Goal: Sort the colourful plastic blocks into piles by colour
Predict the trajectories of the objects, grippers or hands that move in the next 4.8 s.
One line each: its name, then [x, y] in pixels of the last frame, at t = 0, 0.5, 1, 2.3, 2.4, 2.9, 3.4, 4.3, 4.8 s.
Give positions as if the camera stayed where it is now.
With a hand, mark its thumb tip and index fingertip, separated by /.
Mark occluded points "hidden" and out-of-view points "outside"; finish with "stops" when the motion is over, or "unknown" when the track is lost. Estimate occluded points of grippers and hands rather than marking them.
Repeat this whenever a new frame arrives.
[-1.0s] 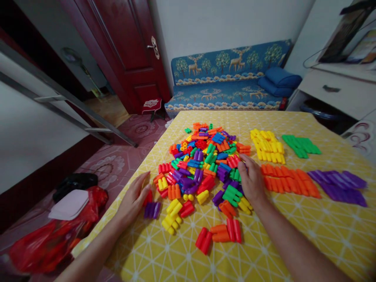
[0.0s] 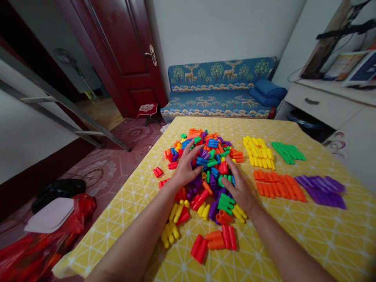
green plastic block: hidden [209, 166] [210, 165] [291, 144] stops
green plastic block: hidden hidden hidden hidden hidden hidden [226, 162] [221, 155] [204, 162]
left hand: [203, 166]/[205, 148] [195, 157]/[201, 154] [201, 162]/[205, 161] [201, 160]/[205, 162] [201, 161]/[205, 162] [201, 161]/[204, 163] [201, 161]/[204, 163] [205, 168]/[205, 172] [206, 169]/[203, 170]
right hand: [222, 178]/[226, 159] [216, 183]/[209, 182] [208, 167]/[205, 162] [288, 146]/[293, 144] [286, 145]/[289, 144] [233, 154]/[226, 150] [228, 155]/[228, 152] [225, 157]/[228, 153] [210, 161]/[210, 156]

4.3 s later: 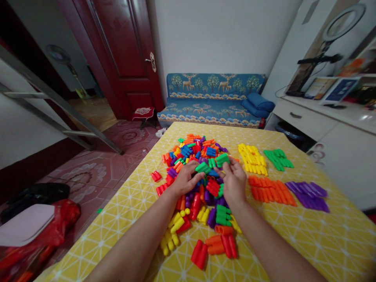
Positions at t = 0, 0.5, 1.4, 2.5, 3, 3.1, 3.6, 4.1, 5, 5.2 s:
green plastic block: [222, 160] [205, 166] [255, 147] [274, 156] [274, 156] [274, 156] [274, 156] [274, 156] hidden hidden
green plastic block: hidden hidden [211, 166] [211, 166] [210, 168] [210, 167] [211, 167] [210, 167] [274, 151] [281, 153]
left hand: [206, 173]/[204, 177] [206, 174]/[202, 175] [206, 174]/[208, 170] [204, 171]/[207, 172] [205, 172]/[207, 171] [205, 173]/[207, 170] [206, 174]/[207, 166] [207, 175]/[204, 174] [207, 175]/[207, 175] [207, 175]/[207, 175]
right hand: [225, 162]/[226, 159] [210, 166]/[210, 161] [249, 150]/[256, 144] [217, 168]/[215, 154] [209, 172]/[206, 167] [209, 171]/[207, 166] [210, 170]/[212, 165] [211, 170]/[212, 162] [267, 154]/[274, 152] unknown

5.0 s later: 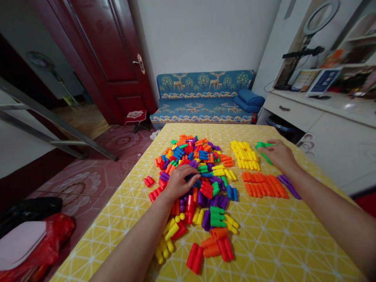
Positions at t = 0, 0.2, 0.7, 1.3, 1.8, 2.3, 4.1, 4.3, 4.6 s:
orange plastic block: [227, 161] [227, 161] [227, 161] [222, 158] [202, 170] [200, 169] hidden [251, 177] [251, 177]
left hand: [199, 176]/[200, 176] [199, 175]/[200, 175] [199, 175]/[200, 175] [198, 174]/[199, 176] [201, 179]/[202, 164] [197, 173]/[198, 166] stops

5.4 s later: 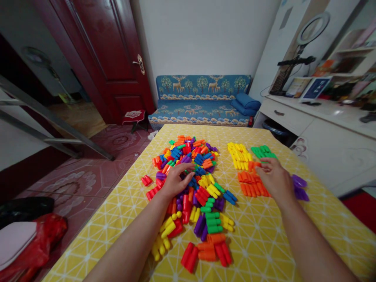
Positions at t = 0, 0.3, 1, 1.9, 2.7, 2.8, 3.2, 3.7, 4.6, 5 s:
orange plastic block: [254, 165] [255, 168] [258, 173] [259, 177] [261, 181] [264, 182] hidden hidden [260, 176] [260, 176]
small yellow plastic block: hidden hidden hidden hidden hidden hidden hidden [206, 180] [207, 188] [217, 182]
yellow plastic block: hidden hidden hidden hidden hidden hidden hidden [214, 191] [216, 194] [221, 202]

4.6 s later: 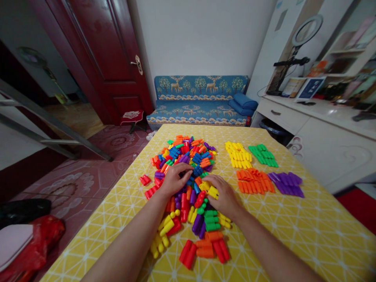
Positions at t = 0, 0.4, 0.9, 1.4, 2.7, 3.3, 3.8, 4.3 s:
small yellow plastic block: [205, 186] [215, 180] [221, 174] [243, 148] [242, 150] hidden hidden hidden
yellow plastic block: [213, 192] [218, 199] [218, 199] [218, 199] [235, 172] [245, 149] [252, 154] hidden
right hand: [209, 194]/[202, 181] [211, 185]/[212, 174] [219, 178]/[220, 168] [240, 149]/[242, 142] [230, 171]/[231, 166] [240, 149]/[242, 147] [245, 153]/[247, 154] unknown

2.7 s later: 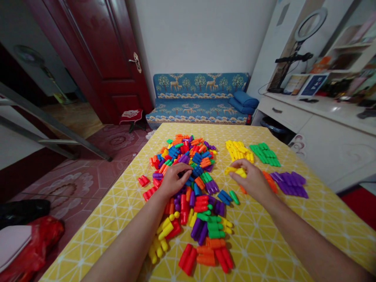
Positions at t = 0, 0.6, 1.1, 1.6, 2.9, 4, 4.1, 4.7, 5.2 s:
yellow plastic block: [237, 172] [247, 149] [254, 154] hidden [246, 145] [246, 149] stops
purple plastic block: hidden hidden hidden hidden [184, 159] [184, 159] [185, 160] [199, 174] [203, 177]
left hand: [191, 171]/[194, 171] [192, 171]/[194, 171] [192, 171]/[194, 171] [192, 171]/[194, 171] [191, 171]/[194, 171] [182, 170]/[187, 157] [183, 170]/[188, 159] [184, 168]/[191, 167] [194, 178]/[198, 169]
right hand: [231, 171]/[232, 166] [241, 148]/[243, 146] [247, 152]/[248, 153] unknown

